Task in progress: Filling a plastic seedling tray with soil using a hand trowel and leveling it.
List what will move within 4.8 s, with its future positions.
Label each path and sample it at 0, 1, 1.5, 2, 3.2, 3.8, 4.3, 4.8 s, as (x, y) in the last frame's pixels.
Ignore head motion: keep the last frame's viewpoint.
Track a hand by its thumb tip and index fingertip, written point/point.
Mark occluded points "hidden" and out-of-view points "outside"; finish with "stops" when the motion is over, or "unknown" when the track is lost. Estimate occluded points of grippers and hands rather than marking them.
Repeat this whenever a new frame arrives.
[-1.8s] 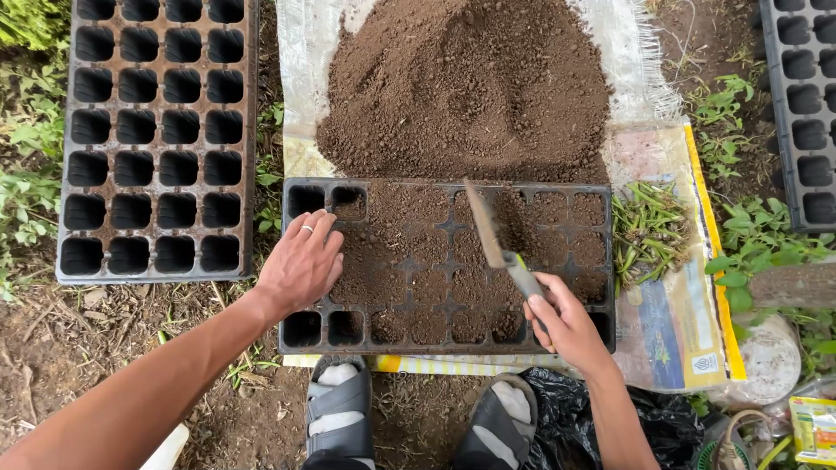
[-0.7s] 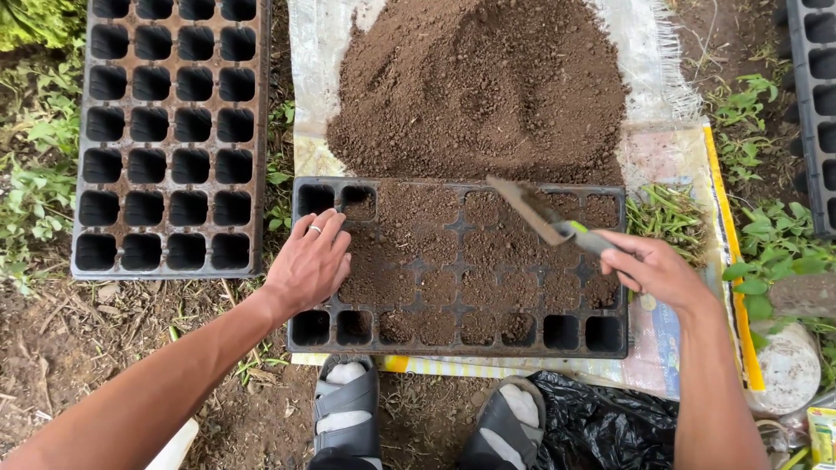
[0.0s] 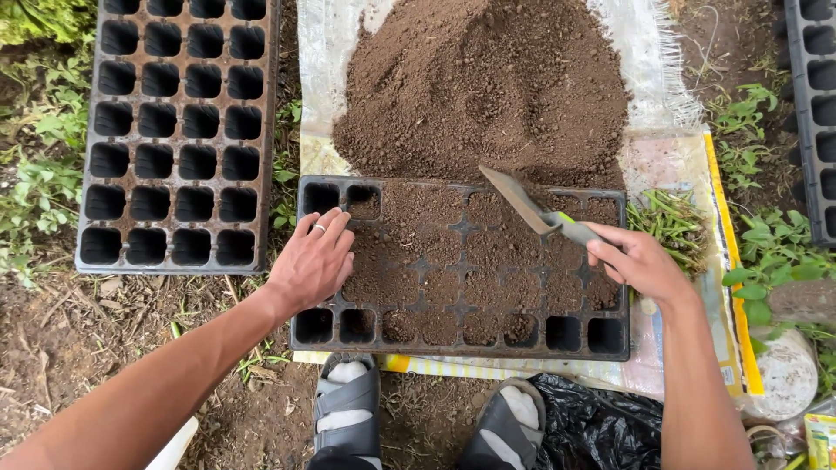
gray hand trowel with green spot: (551, 219) (473, 221) (411, 226) (452, 229) (390, 284) (415, 295) (367, 316) (398, 297)
left hand: (355, 258)/(345, 242) (333, 238)/(327, 203) (324, 211)/(306, 185) (321, 211)/(309, 188) (308, 192)/(299, 178) (316, 197)/(301, 181) (320, 198)/(303, 182) (340, 216)/(322, 178)
right hand: (592, 247)/(580, 219) (486, 271)/(495, 236) (414, 278)/(425, 235) (455, 279)/(467, 238) (424, 331)/(412, 291) (444, 345)/(434, 301) (408, 360)/(393, 322) (436, 335)/(420, 296)

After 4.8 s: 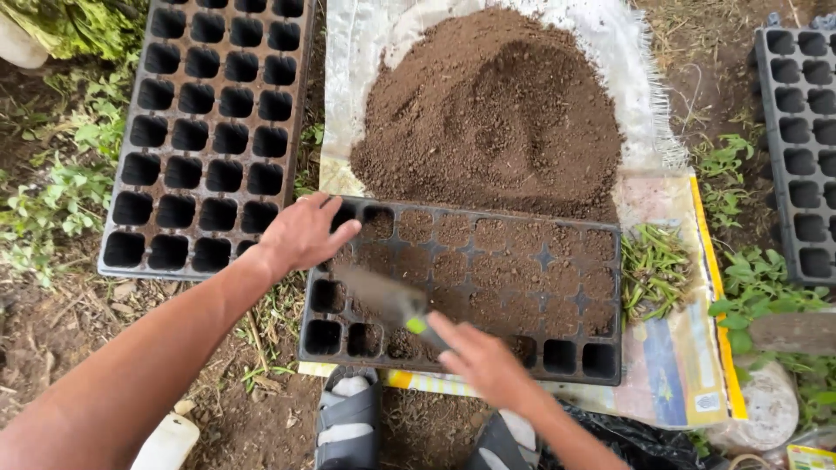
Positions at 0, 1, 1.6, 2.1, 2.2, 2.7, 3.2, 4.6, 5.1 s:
gray hand trowel with green spot: (408, 315) (526, 134) (561, 165) (467, 243) (456, 248) (434, 238) (446, 244) (441, 210) (445, 217)
left hand: (358, 235)/(341, 199) (366, 241)/(349, 200) (351, 239)/(350, 204) (345, 247)/(345, 202) (340, 250)/(344, 208) (344, 279)/(346, 231) (342, 280)/(347, 235) (326, 279)/(327, 234) (327, 278)/(330, 235)
right hand: (443, 353)/(428, 315) (528, 158)/(535, 150) (594, 206)/(588, 202) (510, 263)/(504, 252) (499, 267)/(492, 253) (476, 259)/(469, 243) (493, 265)/(482, 245) (493, 238)/(482, 214) (490, 246)/(480, 223)

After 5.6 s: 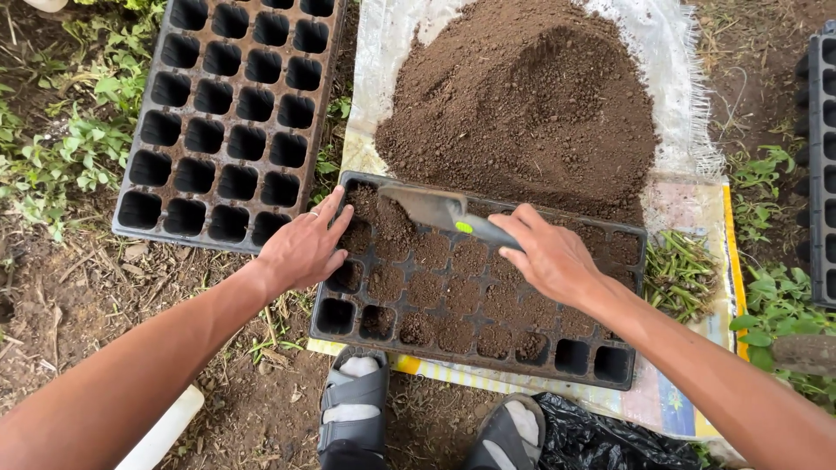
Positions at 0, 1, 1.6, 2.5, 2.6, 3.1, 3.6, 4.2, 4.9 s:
gray hand trowel with green spot: (458, 218) (445, 246) (453, 222) (435, 252) (447, 248) (438, 290) (446, 266) (439, 282) (439, 287)
left hand: (345, 255)/(350, 211) (333, 229)/(342, 191) (321, 229)/(333, 195) (321, 231)/(330, 201) (323, 228)/(330, 199) (327, 239)/(328, 206) (332, 237)/(327, 204) stops
right hand: (507, 249)/(491, 225) (492, 281)/(478, 256) (494, 259)/(484, 234) (484, 284)/(468, 260) (492, 284)/(478, 257) (486, 322)/(470, 299) (495, 295)/(478, 271) (486, 312)/(469, 289) (490, 304)/(470, 284)

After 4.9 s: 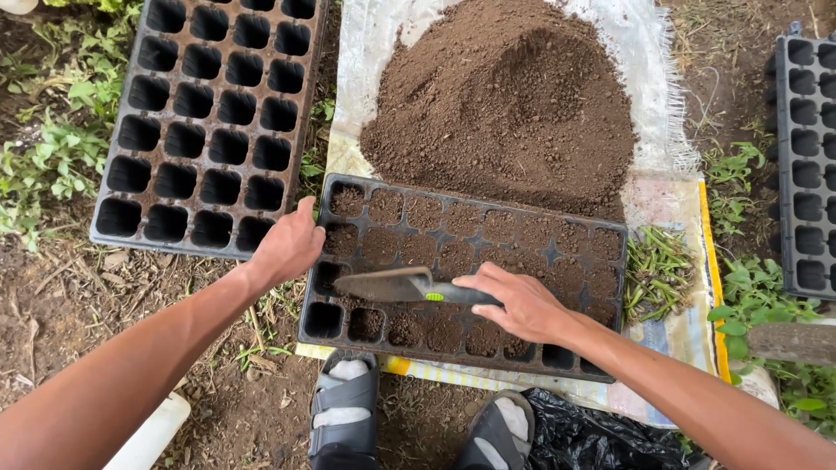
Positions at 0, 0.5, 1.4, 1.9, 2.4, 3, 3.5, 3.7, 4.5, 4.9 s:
gray hand trowel with green spot: (426, 289) (611, 143) (567, 144) (505, 223) (419, 275) (427, 259) (605, 170) (562, 163) (566, 167) (509, 232)
left hand: (319, 237)/(317, 208) (324, 227)/(324, 192) (324, 236)/(320, 202) (332, 258)/(319, 216) (323, 282)/(307, 244) (310, 280)/(304, 262) (310, 276)/(307, 266) (311, 271)/(308, 265) (314, 275)/(302, 267) (311, 291)/(305, 295)
right hand: (477, 303)/(457, 284) (622, 183)/(636, 161) (584, 188)/(590, 175) (545, 261)/(539, 238) (468, 297)/(454, 271) (486, 283)/(463, 265) (615, 212)/(629, 195) (568, 205)/(578, 188) (588, 213)/(591, 199) (541, 272)/(540, 246)

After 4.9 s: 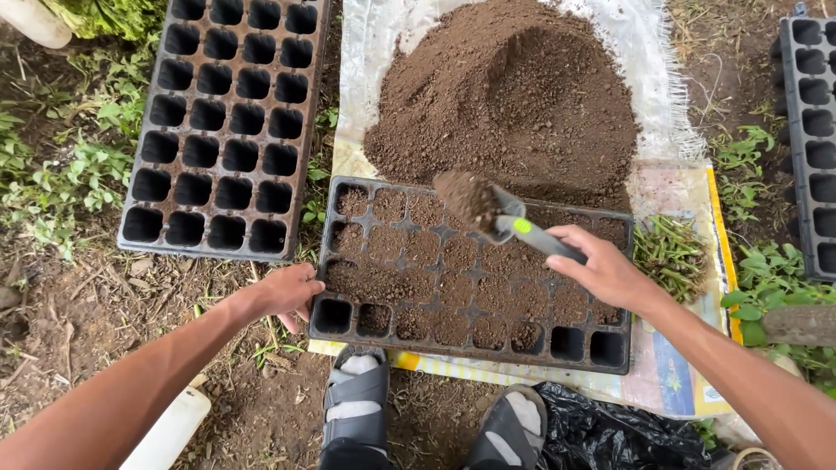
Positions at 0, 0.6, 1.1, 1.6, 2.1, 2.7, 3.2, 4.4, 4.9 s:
gray hand trowel with green spot: (512, 222) (432, 283) (414, 280) (424, 266) (475, 280) (435, 293) (436, 275) (463, 285) (475, 301)
left hand: (323, 285)/(318, 291) (316, 287)/(316, 298) (315, 289)/(315, 297) (318, 290)/(317, 291) (315, 298)/(313, 308) (315, 297)/(312, 312) (316, 297)/(314, 309) stops
right hand: (545, 258)/(544, 235) (480, 302)/(468, 280) (467, 299)/(447, 282) (482, 286)/(460, 271) (524, 306)/(510, 278) (484, 318)/(469, 291) (486, 296)/(470, 268) (520, 292)/(500, 272) (528, 304)/(512, 286)

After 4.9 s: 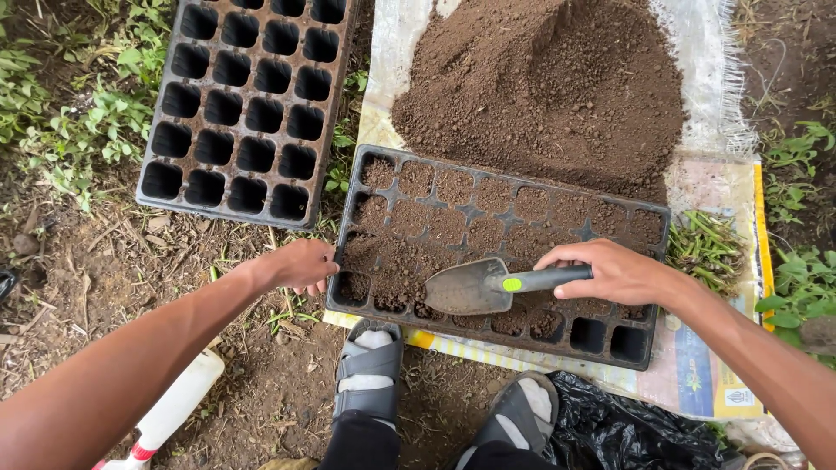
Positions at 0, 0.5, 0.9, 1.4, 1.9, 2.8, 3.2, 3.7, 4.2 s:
gray hand trowel with green spot: (500, 283) (490, 286) (458, 286) (461, 288) (462, 290) (454, 256) (471, 260) (437, 283) (454, 266)
right hand: (557, 290)/(540, 271) (548, 294)/(528, 273) (511, 291)/(494, 271) (516, 297)/(498, 279) (518, 300)/(501, 281) (510, 280)/(487, 259) (523, 293)/(506, 267) (488, 308)/(472, 286) (505, 293)/(491, 267)

